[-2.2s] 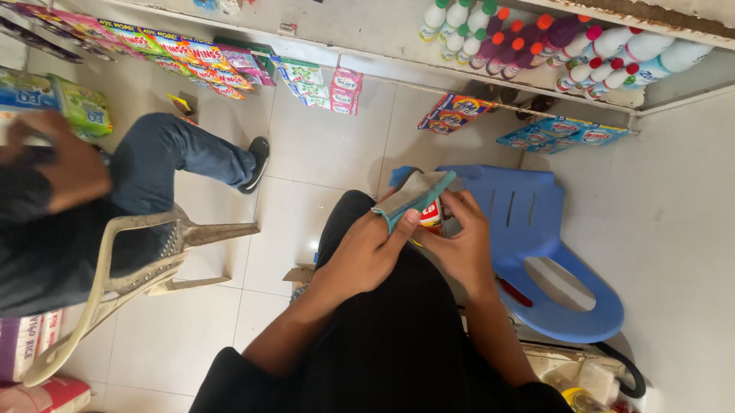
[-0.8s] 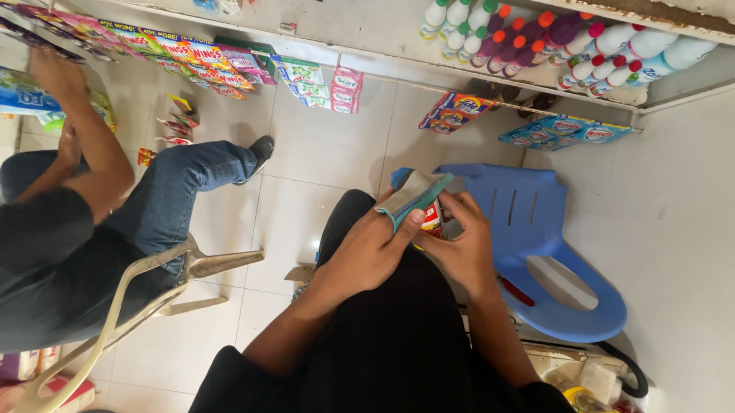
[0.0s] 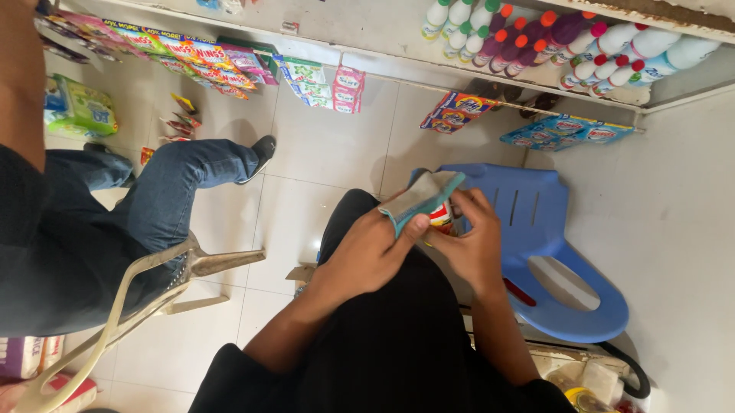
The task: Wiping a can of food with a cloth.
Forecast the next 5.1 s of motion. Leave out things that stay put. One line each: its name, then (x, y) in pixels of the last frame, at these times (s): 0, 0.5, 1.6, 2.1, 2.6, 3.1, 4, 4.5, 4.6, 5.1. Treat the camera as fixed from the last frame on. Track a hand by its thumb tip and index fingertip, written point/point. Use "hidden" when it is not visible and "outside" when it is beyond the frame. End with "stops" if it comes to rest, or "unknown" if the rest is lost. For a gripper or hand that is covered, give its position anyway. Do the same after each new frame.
red, white and yellow food can: (439, 219) (438, 218) (433, 224) (426, 224) (423, 231) (435, 224) (435, 225) (445, 206) (444, 208) (466, 203)
left hand: (423, 223)/(425, 216) (425, 223)/(421, 210) (420, 223)/(423, 207) (413, 220)/(419, 209) (410, 222)/(420, 211) (411, 224)/(421, 224) (418, 222)/(423, 218) (415, 212)/(417, 237) (414, 211)/(428, 220) (421, 210)/(419, 250)
right hand: (419, 226)/(437, 192) (424, 230)/(439, 192) (410, 231)/(430, 193) (402, 237)/(422, 197) (399, 244)/(416, 203) (413, 236)/(431, 196) (414, 233)/(432, 196) (424, 224)/(456, 180) (422, 225)/(456, 177) (454, 221)/(505, 193)

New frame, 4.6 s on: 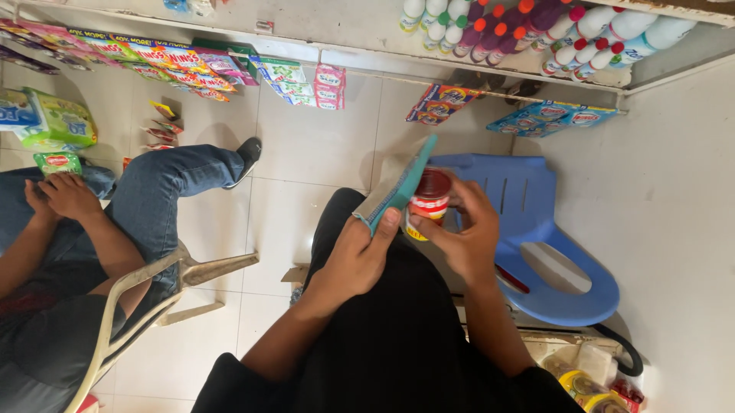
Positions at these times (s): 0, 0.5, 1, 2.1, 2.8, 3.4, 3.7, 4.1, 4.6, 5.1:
red, white and yellow food can: (428, 204) (451, 198) (439, 198) (435, 195) (438, 199) (423, 207) (421, 213) (434, 202) (426, 208) (425, 209)
teal and grey cloth: (395, 189) (393, 197) (387, 190) (379, 186) (381, 189) (381, 184) (383, 187) (393, 197) stops
left hand: (396, 210)/(412, 218) (403, 209)/(405, 248) (384, 204)/(386, 253) (375, 189)/(387, 235) (382, 197)/(394, 236) (379, 199)/(390, 231) (385, 210)/(401, 195) (397, 220)/(405, 205) (390, 227)/(406, 218) (393, 219)/(403, 240)
right hand: (407, 223)/(439, 173) (439, 217)/(489, 186) (428, 217)/(476, 184) (421, 210)/(468, 182) (425, 215)/(471, 185) (402, 224)/(449, 189) (397, 235)/(438, 190) (412, 224)/(454, 181) (401, 233)/(436, 180) (402, 232)/(436, 180)

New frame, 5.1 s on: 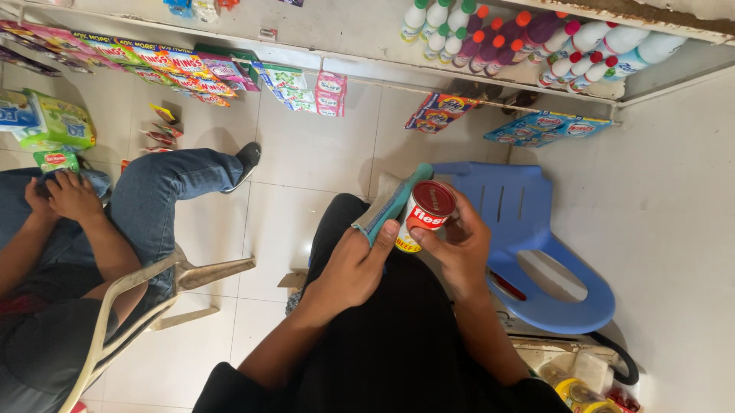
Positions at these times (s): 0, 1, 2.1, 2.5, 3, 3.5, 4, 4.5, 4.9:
left hand: (393, 223)/(403, 244) (398, 229)/(412, 199) (398, 230)/(410, 199) (396, 228)/(408, 198) (398, 232)/(409, 205) (400, 225)/(408, 196) stops
right hand: (402, 237)/(435, 186) (400, 243)/(426, 193) (398, 242)/(422, 193) (398, 243)/(423, 194) (397, 242)/(420, 194) (393, 240)/(412, 198) (394, 236)/(417, 201) (394, 238)/(425, 196) (395, 240)/(424, 196)

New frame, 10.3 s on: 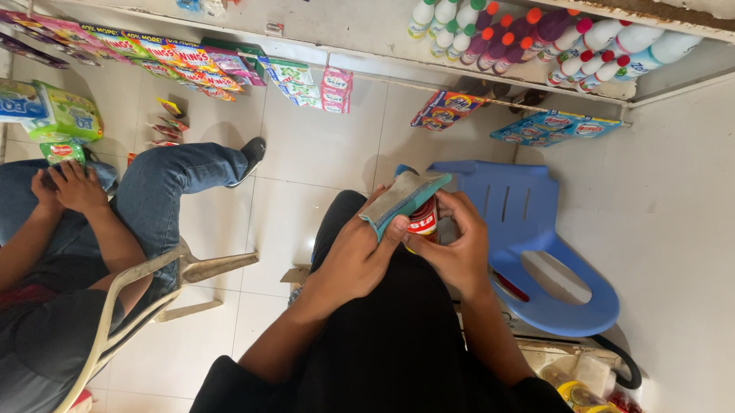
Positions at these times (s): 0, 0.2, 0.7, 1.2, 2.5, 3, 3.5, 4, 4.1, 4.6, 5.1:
red, white and yellow food can: (421, 221) (421, 222) (422, 222) (422, 223) (427, 224) (425, 214) (428, 208) (434, 200) (437, 207) (425, 212) (425, 213)
left hand: (409, 221)/(415, 200) (408, 221)/(415, 200) (408, 221)/(416, 202) (409, 222)/(416, 198) (410, 234)/(414, 211) (404, 217)/(400, 251) (401, 229)/(403, 229) (412, 224)/(385, 276) (418, 219)/(390, 274) stops
right hand: (400, 238)/(426, 191) (399, 238)/(426, 190) (400, 239)/(426, 191) (401, 240)/(426, 192) (401, 235)/(423, 200) (404, 233)/(434, 186) (402, 229)/(440, 180) (414, 222)/(452, 176) (413, 232)/(450, 181) (405, 238)/(436, 184) (406, 236)/(437, 185)

